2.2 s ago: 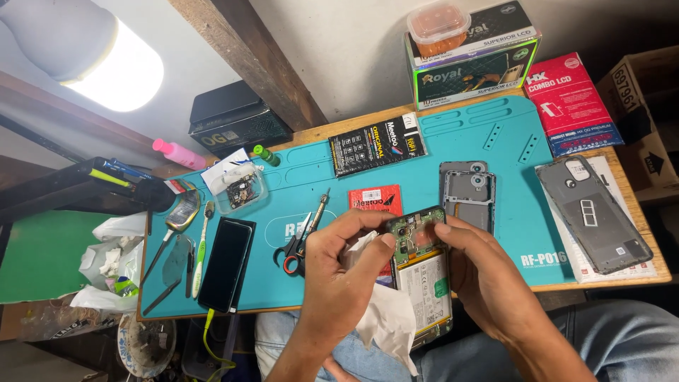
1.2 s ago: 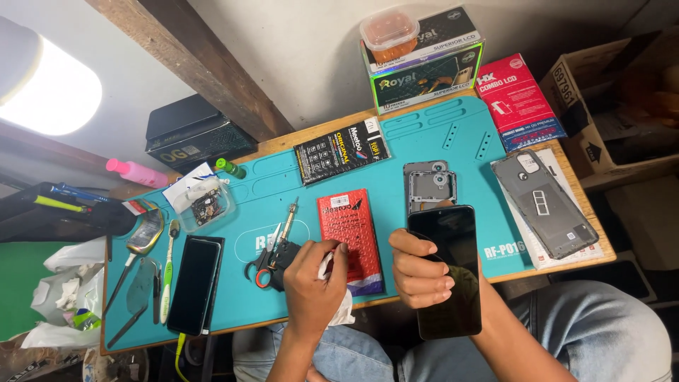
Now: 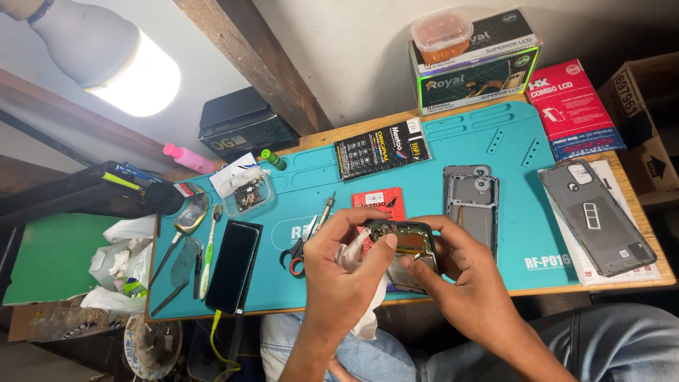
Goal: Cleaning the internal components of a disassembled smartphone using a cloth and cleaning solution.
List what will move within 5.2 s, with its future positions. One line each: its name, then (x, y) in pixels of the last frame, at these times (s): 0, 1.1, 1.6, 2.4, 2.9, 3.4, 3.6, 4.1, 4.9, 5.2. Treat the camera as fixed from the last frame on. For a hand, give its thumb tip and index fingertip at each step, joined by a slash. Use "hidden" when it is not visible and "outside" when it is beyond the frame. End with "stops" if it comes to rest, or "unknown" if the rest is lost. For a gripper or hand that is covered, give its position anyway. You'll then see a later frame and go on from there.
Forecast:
white cleaning tissue: (366, 297) (363, 299) (367, 304) (370, 304) (371, 322) (374, 323) (373, 325) (372, 327) (372, 330) (369, 325)
left hand: (390, 236)/(389, 223) (350, 230)/(369, 213) (353, 233)/(371, 223) (353, 235)/(374, 225) (374, 238)/(382, 225) (376, 242)/(388, 236) (375, 239)/(387, 234) (375, 242)/(386, 236) (377, 242)/(390, 234) (377, 237)/(383, 226)
right hand: (400, 260)/(400, 234) (411, 253)/(407, 215) (431, 234)/(410, 211) (427, 238)/(411, 224) (422, 242)/(406, 219) stops

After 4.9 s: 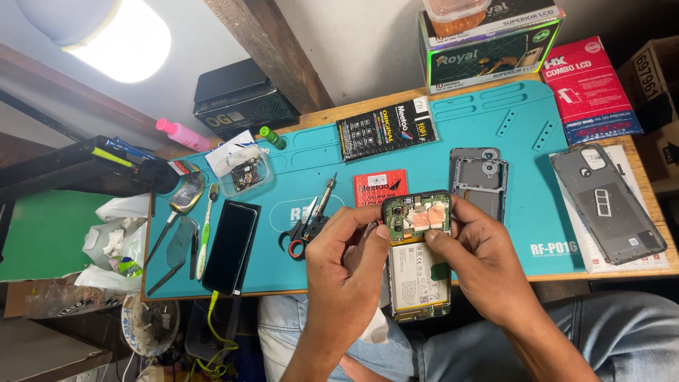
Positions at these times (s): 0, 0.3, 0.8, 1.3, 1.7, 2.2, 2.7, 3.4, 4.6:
opened smartphone with exposed battery and board: (418, 255) (417, 251) (411, 242) (408, 264) (409, 264) (410, 263) (407, 271) (407, 262) (609, 161)
white cleaning tissue: (376, 318) (372, 312) (295, 232) (306, 240) stops
hollow purple phone mid-frame: (480, 190) (480, 190) (480, 190) (480, 190) (480, 190) (480, 190) (480, 190) (480, 190) (504, 209)
left hand: (382, 226)/(396, 218) (382, 221)/(387, 210) (356, 196)/(355, 178) (390, 224)/(399, 216) (387, 222)/(397, 218) (388, 222)/(399, 211) (396, 215)/(400, 211) (396, 206)/(399, 203) (446, 231)/(438, 239)
right hand: (428, 231)/(410, 207) (427, 225)/(410, 205) (409, 240)/(402, 201) (412, 232)/(392, 228) (411, 236)/(394, 235) (411, 232)/(391, 232) (424, 247)/(398, 217) (405, 259)/(385, 214) (623, 160)/(647, 125)

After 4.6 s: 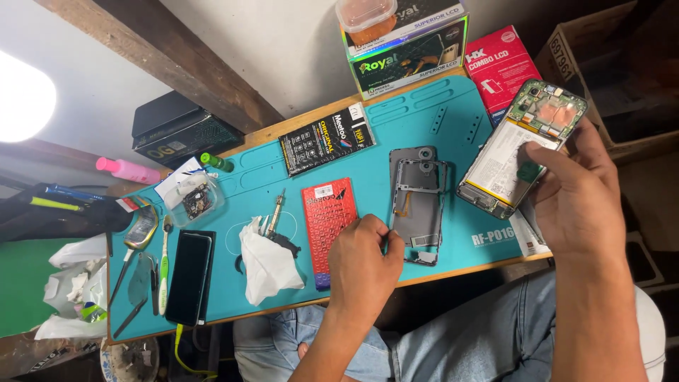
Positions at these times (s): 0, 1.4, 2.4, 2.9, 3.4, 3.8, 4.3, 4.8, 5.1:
opened smartphone with exposed battery and board: (522, 149) (411, 190) (411, 190) (354, 227) (327, 235) stops
hollow purple phone mid-frame: (419, 211) (367, 216) (375, 209) (292, 252) (212, 274) (213, 286) (236, 277) (272, 257) (324, 230)
green and white toothbrush: (164, 265) (164, 265) (164, 265) (164, 265) (164, 265) (164, 265) (164, 265) (164, 265) (157, 244)
left hand: (391, 233)/(384, 243) (323, 233)/(371, 240) (246, 338)/(302, 319) (251, 288)/(298, 265) (208, 309)/(249, 275) (205, 323)/(253, 290) (209, 316)/(243, 314) (184, 302)/(229, 295) (131, 267)/(135, 260)
right hand: (532, 147)/(549, 110) (407, 193)/(405, 203) (416, 190)/(412, 188) (354, 215)/(341, 210) (310, 242)/(333, 169) (306, 243)/(345, 176) (299, 242)/(298, 230) (275, 276)/(277, 241) (326, 253)/(330, 232)

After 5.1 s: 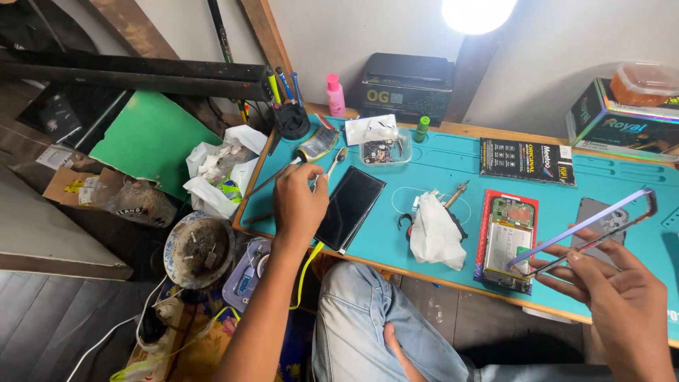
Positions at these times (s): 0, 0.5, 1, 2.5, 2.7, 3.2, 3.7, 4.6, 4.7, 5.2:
hollow purple phone mid-frame: (581, 233) (643, 241) (644, 288) outside outside outside outside outside (657, 262) (637, 273)
green and white toothbrush: (330, 170) (330, 145) (475, 281) (583, 303) (582, 296) (615, 324) (603, 294) (588, 316) (561, 279) (538, 248)
left hand: (320, 176)/(323, 172) (326, 161)/(329, 162) (489, 292)/(492, 283) (616, 325)/(622, 304) (622, 327)/(620, 298) (636, 348)/(664, 325) (634, 323)/(652, 298) (599, 334)/(633, 319) (570, 299)/(597, 281) (542, 267)/(565, 248)
right hand: (572, 253)/(571, 238) (637, 267)/(639, 250) (638, 319)/(642, 293) outside outside outside outside outside/(630, 265) outside/(614, 259) outside/(584, 266)

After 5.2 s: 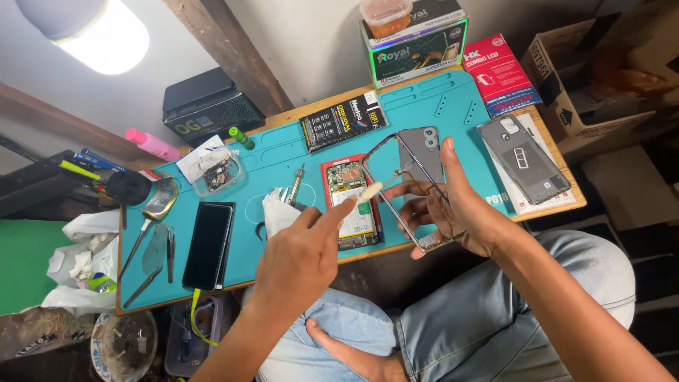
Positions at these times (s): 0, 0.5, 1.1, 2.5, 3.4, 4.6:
hollow purple phone mid-frame: (414, 191) (400, 214) (389, 216) (362, 192) (358, 155) (351, 145)
green and white toothbrush: (355, 202) (299, 192) (320, 198) (335, 265) (307, 174) (295, 198)
left hand: (336, 226)/(352, 199) (278, 221)/(291, 191) (297, 229)/(313, 197) (349, 244)/(343, 257) (279, 200)/(297, 171) (318, 185)/(321, 189)
right hand: (448, 138)/(385, 202) (430, 153)/(371, 224) (393, 179)/(355, 221) (391, 186)/(354, 157) (398, 115)/(337, 158) (461, 118)/(364, 141)

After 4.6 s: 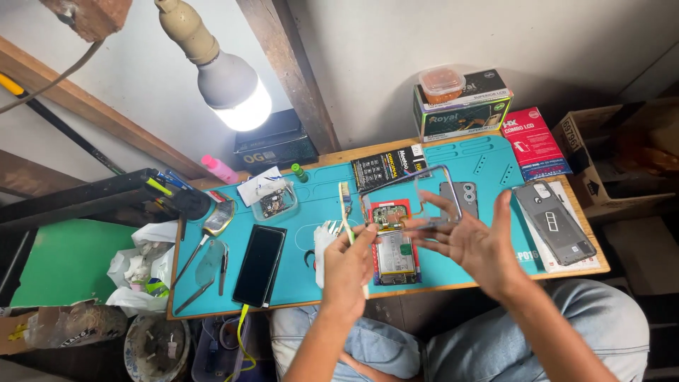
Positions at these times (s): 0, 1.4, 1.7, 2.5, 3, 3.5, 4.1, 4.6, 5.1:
hollow purple phone mid-frame: (408, 198) (439, 206) (438, 226) (458, 224) (486, 237) (459, 234) (428, 248) (422, 254) (424, 259)
green and white toothbrush: (351, 236) (338, 253) (210, 260) stops
left hand: (375, 228)/(375, 231) (334, 269)/(337, 246) (204, 273)/(203, 256) unknown
right hand: (512, 194)/(417, 194) (485, 199)/(411, 210) (467, 213)/(409, 224) (512, 208)/(424, 220) (547, 223)/(449, 231) (498, 224)/(436, 223) (454, 222)/(454, 202) (446, 224)/(440, 202) (442, 239)/(439, 204)

